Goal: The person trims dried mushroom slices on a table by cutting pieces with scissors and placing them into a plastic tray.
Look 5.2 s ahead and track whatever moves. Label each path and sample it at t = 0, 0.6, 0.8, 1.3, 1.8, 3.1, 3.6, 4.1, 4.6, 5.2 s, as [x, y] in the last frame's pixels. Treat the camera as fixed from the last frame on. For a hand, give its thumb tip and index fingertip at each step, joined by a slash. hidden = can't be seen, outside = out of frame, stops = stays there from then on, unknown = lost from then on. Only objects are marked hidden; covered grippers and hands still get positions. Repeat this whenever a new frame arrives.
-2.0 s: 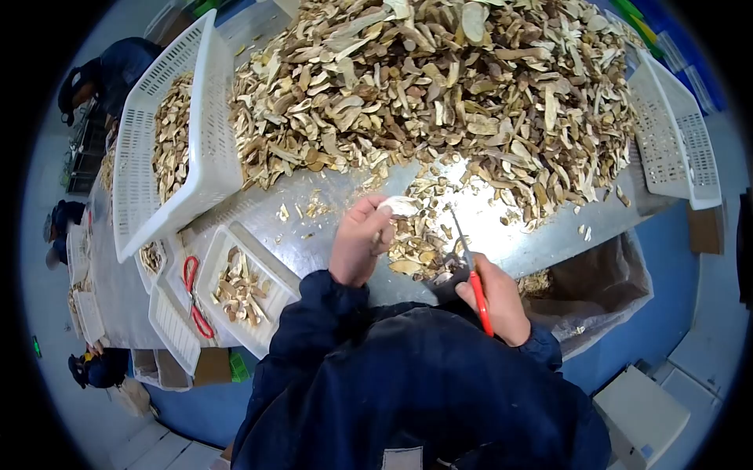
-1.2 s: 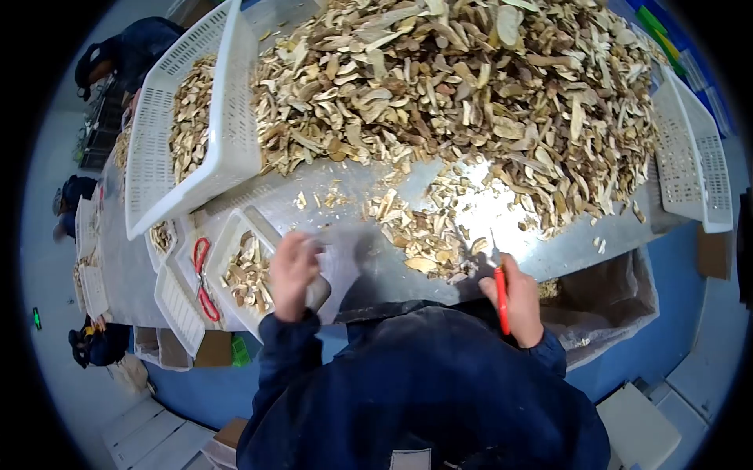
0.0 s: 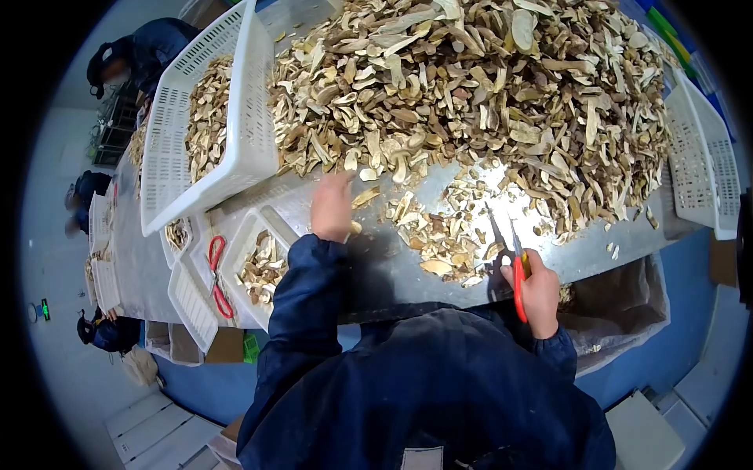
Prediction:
red and yellow handled scissors: [518, 266] [517, 253] [515, 249] [514, 248] [514, 248] [494, 285] [491, 294] [523, 286] [527, 278] [525, 269]
long narrow tan mushroom slice: [366, 196] [369, 198] [369, 198] [369, 198] [369, 198] [449, 226] [447, 255] [374, 229] hidden hidden
left hand: [345, 185]/[348, 173] [342, 189]/[344, 189] [326, 212]/[332, 212] [348, 230]/[356, 214] [360, 252]/[357, 246] [438, 239]/[436, 232] [445, 265]/[449, 253] [364, 220]/[384, 209] [391, 169]/[391, 165] [381, 206]/[391, 182]
right hand: [503, 268]/[523, 261] [505, 266]/[526, 255] [504, 265]/[525, 255] [514, 266]/[520, 259] [514, 266]/[520, 258] [474, 306]/[497, 267] [474, 312]/[493, 277] [508, 287]/[521, 299] [513, 284]/[526, 287] [511, 277]/[527, 278]

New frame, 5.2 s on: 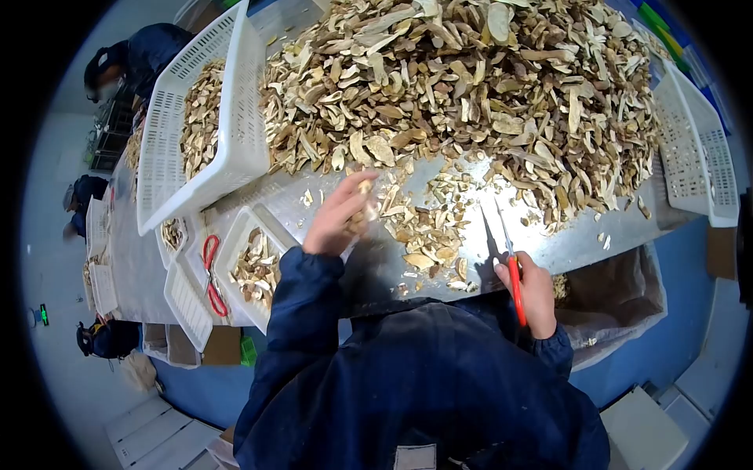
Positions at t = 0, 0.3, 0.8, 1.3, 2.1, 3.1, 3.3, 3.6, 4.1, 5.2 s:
red and yellow handled scissors: [512, 258] [491, 255] [479, 277] [458, 288] [460, 287] [461, 282] [465, 280] [469, 280] [468, 281] [525, 261]
cream mushroom slice: [366, 187] [365, 214] [424, 215] [411, 219] [408, 222] [407, 221] [410, 220] [411, 217] [416, 228] hidden
left hand: [365, 198]/[375, 175] [346, 216]/[347, 213] [415, 219]/[422, 202] [412, 220]/[419, 203] [408, 224]/[414, 203] [408, 223]/[414, 206] [411, 224]/[417, 206] [411, 221]/[416, 203] [417, 228]/[423, 210] [355, 273]/[341, 238]
right hand: [498, 267]/[514, 268] [473, 270]/[489, 254] [462, 294]/[482, 270] [443, 305]/[465, 288] [442, 301]/[466, 290] [447, 294]/[468, 288] [448, 292]/[471, 288] [453, 290]/[475, 287] [454, 289]/[475, 285] [510, 263]/[525, 267]

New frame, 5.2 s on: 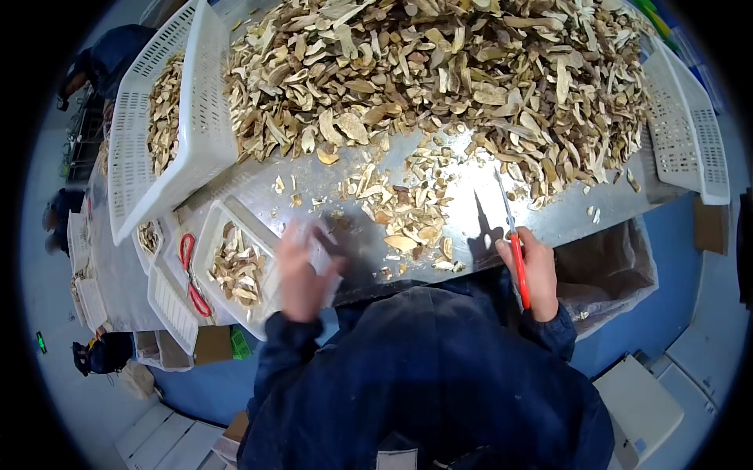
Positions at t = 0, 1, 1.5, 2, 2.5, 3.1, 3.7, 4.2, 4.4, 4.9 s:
red and yellow handled scissors: [514, 239] [483, 229] [483, 230] [481, 229] [470, 235] [472, 240] [473, 240] [469, 235] stops
short pale mushroom slice: hidden hidden hidden hidden [391, 166] [404, 180] [372, 193] hidden hidden hidden
left hand: [334, 261]/[315, 225] [332, 155]/[315, 151] [329, 154]/[327, 151] [310, 142]/[294, 132] [406, 165]/[401, 160] [425, 181]/[418, 174] [377, 163]/[381, 162] [350, 140]/[335, 127] [350, 146]/[336, 130] [356, 169]/[357, 155]
right hand: [498, 241]/[514, 244] [470, 238]/[488, 237] [468, 240]/[487, 239] [468, 238]/[484, 236] [450, 252]/[466, 215] [451, 259]/[466, 223] [452, 253]/[469, 236] [453, 246]/[472, 239] [452, 243]/[473, 240] [456, 241]/[470, 230]

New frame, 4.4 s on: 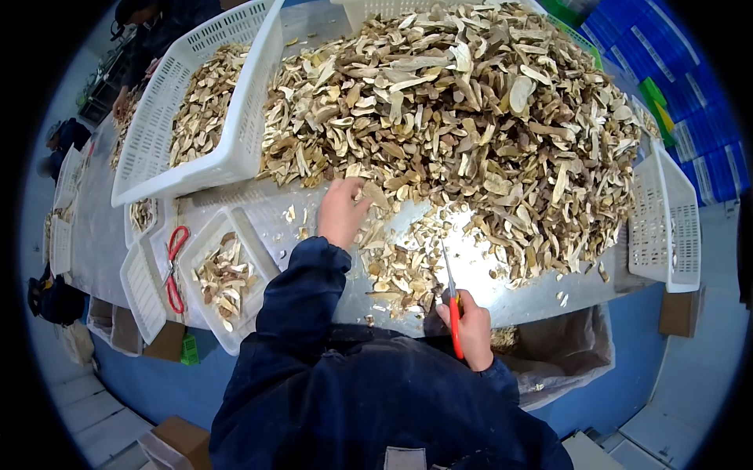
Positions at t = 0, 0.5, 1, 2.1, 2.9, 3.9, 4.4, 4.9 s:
red and yellow handled scissors: [453, 300] [454, 297] hidden [461, 310] [470, 300] [469, 305] [449, 312] [491, 300]
brown mushroom slice: hidden hidden hidden hidden hidden [416, 217] [422, 265] hidden
left hand: [368, 200]/[360, 181] [369, 222]/[373, 210] [359, 204]/[364, 188] [385, 255]/[398, 254] [363, 210]/[371, 199] [401, 222]/[411, 221] [427, 273]/[422, 281] [242, 271]/[237, 254]

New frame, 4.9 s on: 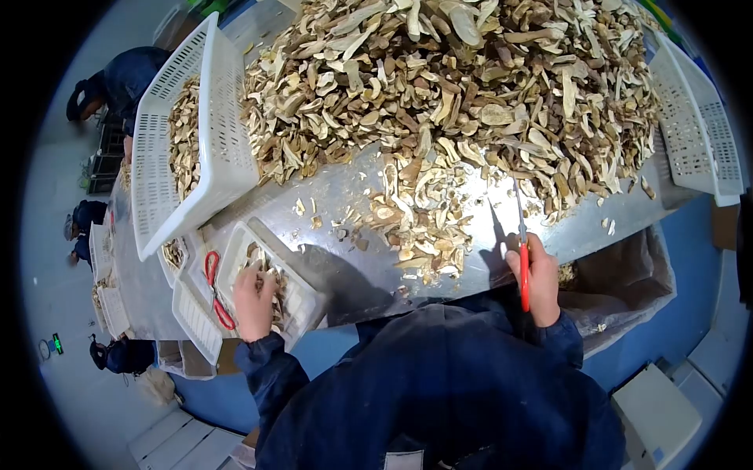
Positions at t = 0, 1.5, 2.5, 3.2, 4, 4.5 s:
red and yellow handled scissors: [524, 246] [489, 270] [507, 262] [516, 257] [512, 253] [507, 255]
left hand: [265, 277]/[258, 263] [385, 225]/[399, 222] [433, 188]/[445, 179] [394, 215]/[394, 204] [408, 178]/[405, 178] [433, 151]/[421, 137]
right hand: [505, 253]/[517, 243] [471, 285]/[489, 264] [487, 276]/[507, 253] [497, 268]/[518, 246] [494, 264]/[514, 250] [494, 267]/[515, 254]

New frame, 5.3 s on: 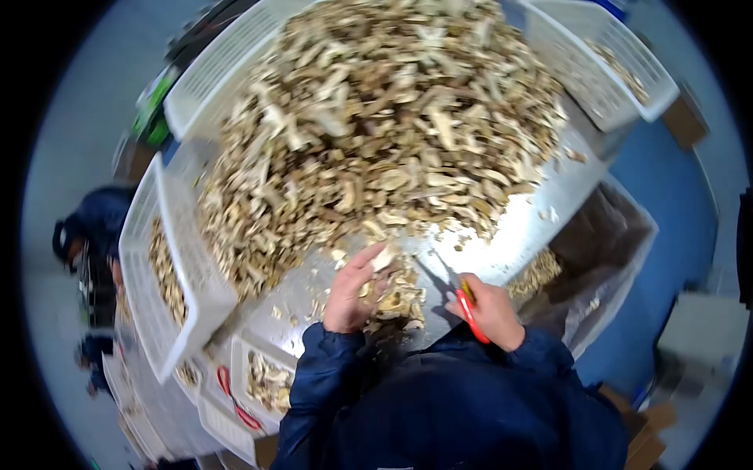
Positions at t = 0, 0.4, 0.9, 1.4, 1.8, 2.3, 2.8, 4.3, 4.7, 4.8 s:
red and yellow handled scissors: [461, 293] [439, 304] [428, 308] [423, 314] [421, 321] [436, 294] [444, 294] [440, 287] [443, 295] [442, 303]
wide beige mushroom slice: [382, 258] [371, 261] [335, 273] [350, 275] [362, 297] [286, 305] hidden hidden hidden hidden
thin whitish mushroom slice: hidden hidden hidden hidden hidden hidden hidden [407, 295] [388, 286] [380, 285]
left hand: [372, 267]/[379, 245] [357, 274]/[357, 253] [334, 281]/[346, 276] [343, 297]/[340, 285] [369, 302]/[365, 294] [276, 289]/[283, 284] [340, 242]/[336, 230] [395, 295]/[409, 284] [384, 294]/[392, 284] [374, 295]/[382, 289]
right hand: [447, 308]/[461, 283] [429, 327]/[434, 284] [417, 337]/[418, 290] [413, 341]/[411, 292] [411, 345]/[411, 304] [438, 281]/[422, 309] [446, 287]/[432, 308] [417, 308]/[418, 265] [432, 315]/[438, 273] [432, 324]/[439, 281]

